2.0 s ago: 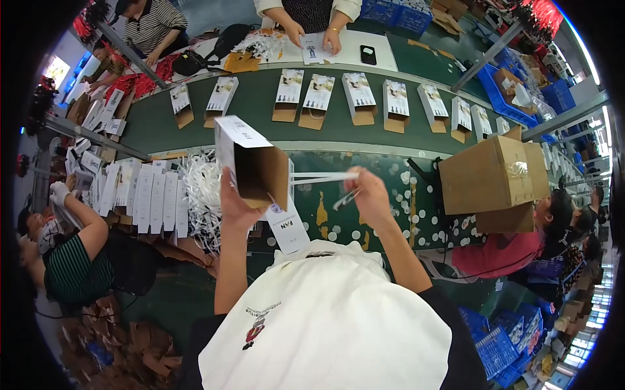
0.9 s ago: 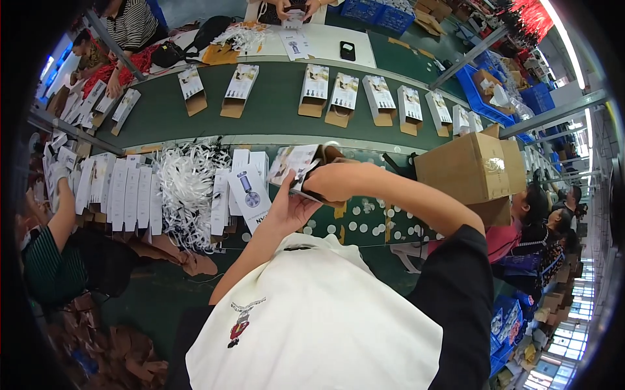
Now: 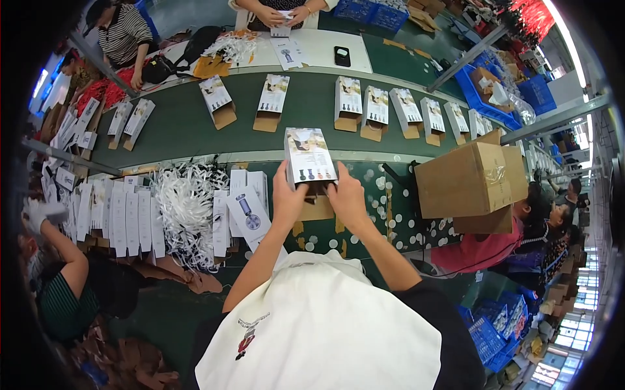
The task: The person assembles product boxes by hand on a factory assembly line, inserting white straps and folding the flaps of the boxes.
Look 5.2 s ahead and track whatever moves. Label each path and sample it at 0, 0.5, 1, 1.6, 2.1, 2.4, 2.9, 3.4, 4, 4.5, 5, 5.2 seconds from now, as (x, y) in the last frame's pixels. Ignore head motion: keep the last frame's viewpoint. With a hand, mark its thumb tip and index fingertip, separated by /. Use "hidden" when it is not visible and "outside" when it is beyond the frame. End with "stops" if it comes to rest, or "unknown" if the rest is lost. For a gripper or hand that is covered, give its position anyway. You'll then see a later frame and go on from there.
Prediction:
white fan product box: (310, 164) (309, 140) (352, 119) (343, 106) stops
white fan product box: (250, 216) (250, 216) (250, 216) (243, 218) (168, 255) (166, 244) (106, 201) (58, 83) (145, 69) (250, 167) (278, 185) (279, 187)
white strap: hidden hidden hidden hidden hidden (95, 183) hidden (37, 151) (187, 180) (212, 243) hidden hidden
left hand: (313, 184)/(291, 157) (312, 162)/(298, 135) (315, 177)/(300, 145) (263, 221)/(230, 204) (136, 268)/(147, 252) (129, 275)/(132, 253) (76, 233)/(87, 183) unknown
right hand: (333, 185)/(340, 164) (336, 162)/(335, 146) (374, 126)/(372, 119) (267, 162)/(262, 153) (173, 187)/(172, 185) (97, 162)/(107, 171) unknown

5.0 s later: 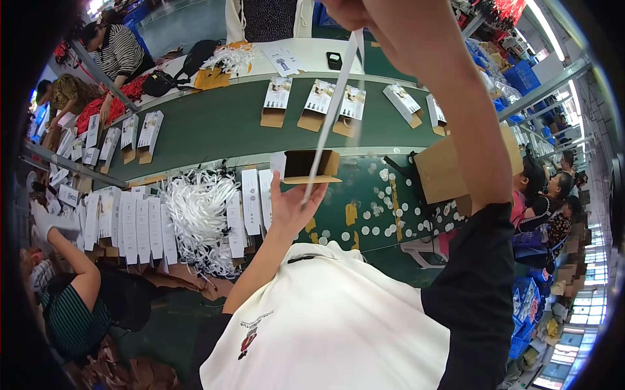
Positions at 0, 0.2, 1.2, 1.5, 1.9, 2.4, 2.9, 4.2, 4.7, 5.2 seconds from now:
white fan product box: (308, 166) (310, 165) (272, 159) (353, 146) (246, 118) (305, 85) (413, 136) stops
white strap: (337, 97) (360, 89) (317, 115) (300, 121) (286, 125) (342, 140) (403, 160) (403, 160) (403, 160) hidden
white fan product box: (266, 195) (266, 195) (266, 195) (266, 195) (266, 195) (266, 195) (266, 195) (286, 173) (308, 152) (338, 146)
left hand: (272, 172)/(315, 171) (278, 172)/(319, 170) (263, 170)/(305, 163) (296, 162)/(333, 159) (272, 147)/(298, 142) (269, 213)/(253, 204) (265, 221)/(248, 203) (271, 179)/(290, 182) (292, 154)/(310, 163) (324, 146)/(341, 159)

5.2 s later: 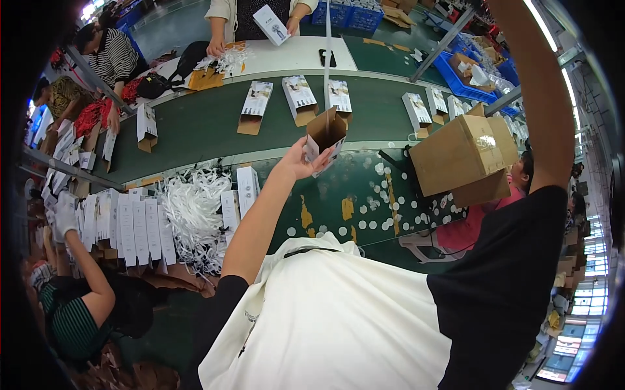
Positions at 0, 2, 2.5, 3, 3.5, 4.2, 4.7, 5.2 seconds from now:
white fan product box: (325, 136) (279, 91) (312, 78) (331, 74) (365, 76) stops
white strap: (327, 68) (273, 122) (306, 113) (335, 114) (360, 116) hidden hidden hidden
white fan product box: hidden (303, 135) (303, 135) (303, 135) (303, 135) (303, 135) (344, 136) (370, 184)
white fan product box: hidden (218, 248) (218, 248) (218, 248) (218, 248) (281, 215) (325, 193) (316, 171)
left hand: (307, 134)/(325, 147) (242, 197)/(248, 181) (285, 242)/(285, 242) (294, 244)/(295, 246) (309, 217)/(304, 212) (294, 200)/(273, 195) (320, 187)/(315, 172) (308, 164)/(296, 163)
right hand: outside (291, 120)/(291, 124) (305, 108)/(312, 113) (326, 107)/(327, 101) (363, 117)/(362, 119) (320, 138)/(327, 122) (360, 142)/(361, 140) (372, 197)/(373, 187)

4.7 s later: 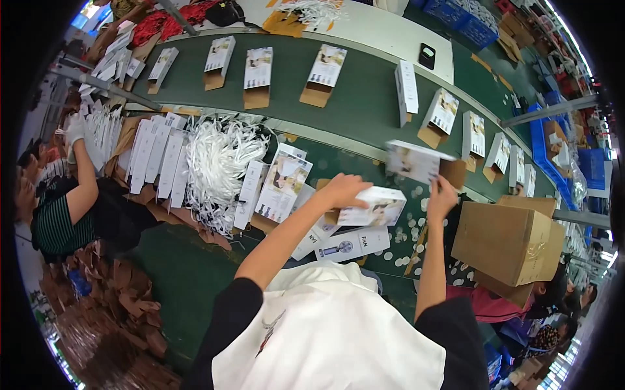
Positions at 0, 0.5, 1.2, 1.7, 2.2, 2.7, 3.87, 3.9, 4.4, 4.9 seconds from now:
white fan product box: (422, 164) (419, 228) (438, 224) (443, 228) (443, 228) (443, 228) (460, 242) (463, 238) (422, 111) (499, 190)
white strap: hidden hidden hidden (314, 123) (564, 255) (542, 266) (442, 246) (441, 243) hidden hidden
white fan product box: (369, 207) (372, 179) (382, 177) (382, 177) (382, 177) (382, 177) (382, 177) (382, 177) (382, 177) (366, 181)
left hand: (367, 208)/(370, 186) (367, 172)/(355, 162) (242, 158)/(236, 157) (269, 106)/(283, 113) (577, 242)/(570, 229) (567, 272)/(563, 269) (431, 257)/(450, 242) (412, 255)/(426, 241) (288, 255)/(288, 247) (255, 162)/(252, 157)
right hand: (435, 180)/(438, 177) (414, 245)/(421, 237) (432, 247)/(436, 241) (368, 222)/(389, 181) (533, 284)/(555, 275) (532, 239)/(523, 237) (461, 239)/(466, 236) (463, 238)/(467, 237) (423, 137)/(421, 135) (343, 180)/(349, 164)

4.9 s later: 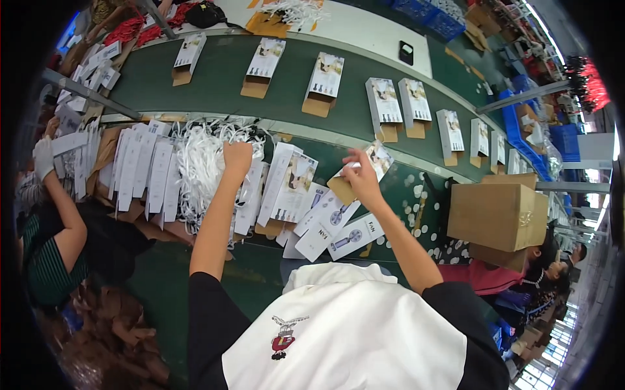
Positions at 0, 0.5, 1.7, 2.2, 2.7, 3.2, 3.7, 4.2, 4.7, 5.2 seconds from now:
white fan product box: (365, 169) (365, 169) (378, 160) (371, 155) (489, 127) stops
white strap: hidden (232, 138) (327, 185) (376, 165) hidden hidden hidden hidden hidden hidden
white fan product box: (293, 190) (293, 190) (293, 190) (293, 190) (293, 190) (293, 190) (293, 190) (284, 177) (282, 180) (294, 157)
white strap: hidden hidden hidden hidden hidden hidden (230, 181) (214, 241) (239, 269) (270, 194)
left hand: (249, 160)/(245, 156) (239, 137)/(233, 136) (332, 192)/(329, 193) (370, 168)/(376, 153) (250, 228)/(251, 223) (247, 193)/(244, 192) (227, 170)/(229, 171) (201, 276)/(194, 260) (227, 301)/(226, 295) (254, 212)/(254, 207)
right hand: (347, 168)/(350, 152) (362, 172)/(362, 161) (342, 183)/(338, 173) (376, 172)/(375, 128) (358, 95)/(340, 86) (282, 162)/(278, 147) (231, 207)/(223, 171) (247, 229)/(251, 226) (253, 239)/(255, 233) (296, 191)/(293, 184)

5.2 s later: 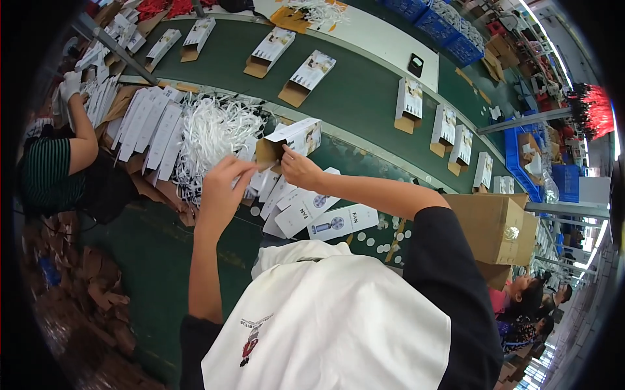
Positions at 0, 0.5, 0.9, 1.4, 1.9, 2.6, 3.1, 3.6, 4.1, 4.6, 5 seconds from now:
white fan product box: (293, 141) (357, 96) (412, 102) (402, 113) (402, 113) (464, 134) (504, 169) (504, 169) (504, 169) hidden hidden
white strap: (267, 167) (347, 117) hidden hidden hidden hidden hidden hidden hidden hidden hidden
white fan product box: (308, 205) (308, 205) (308, 205) (309, 203) (332, 191) (336, 171) (336, 171) (336, 171) (336, 171) (341, 172) (404, 175)
white strap: hidden hidden hidden hidden hidden (435, 124) (488, 121) (473, 201) (373, 208) (449, 195) (483, 175)
left hand: (251, 173)/(252, 169) (344, 111)/(350, 96) (281, 177)/(282, 172) (290, 221)/(279, 206) (335, 223)/(340, 218) (354, 218)/(361, 210) (404, 175)/(410, 151) (419, 196)/(406, 203) (358, 209)/(364, 199) (346, 181)/(370, 193) (402, 197)/(425, 158)
right hand: (290, 172)/(289, 166) (358, 124)/(362, 123) (380, 141)/(380, 140) (312, 185)/(304, 174) (262, 136)/(262, 135) (455, 138)/(454, 137) (495, 116)/(489, 113) (514, 202)/(503, 207) (378, 215)/(374, 216) (457, 174)/(449, 186) (503, 143)/(499, 157)

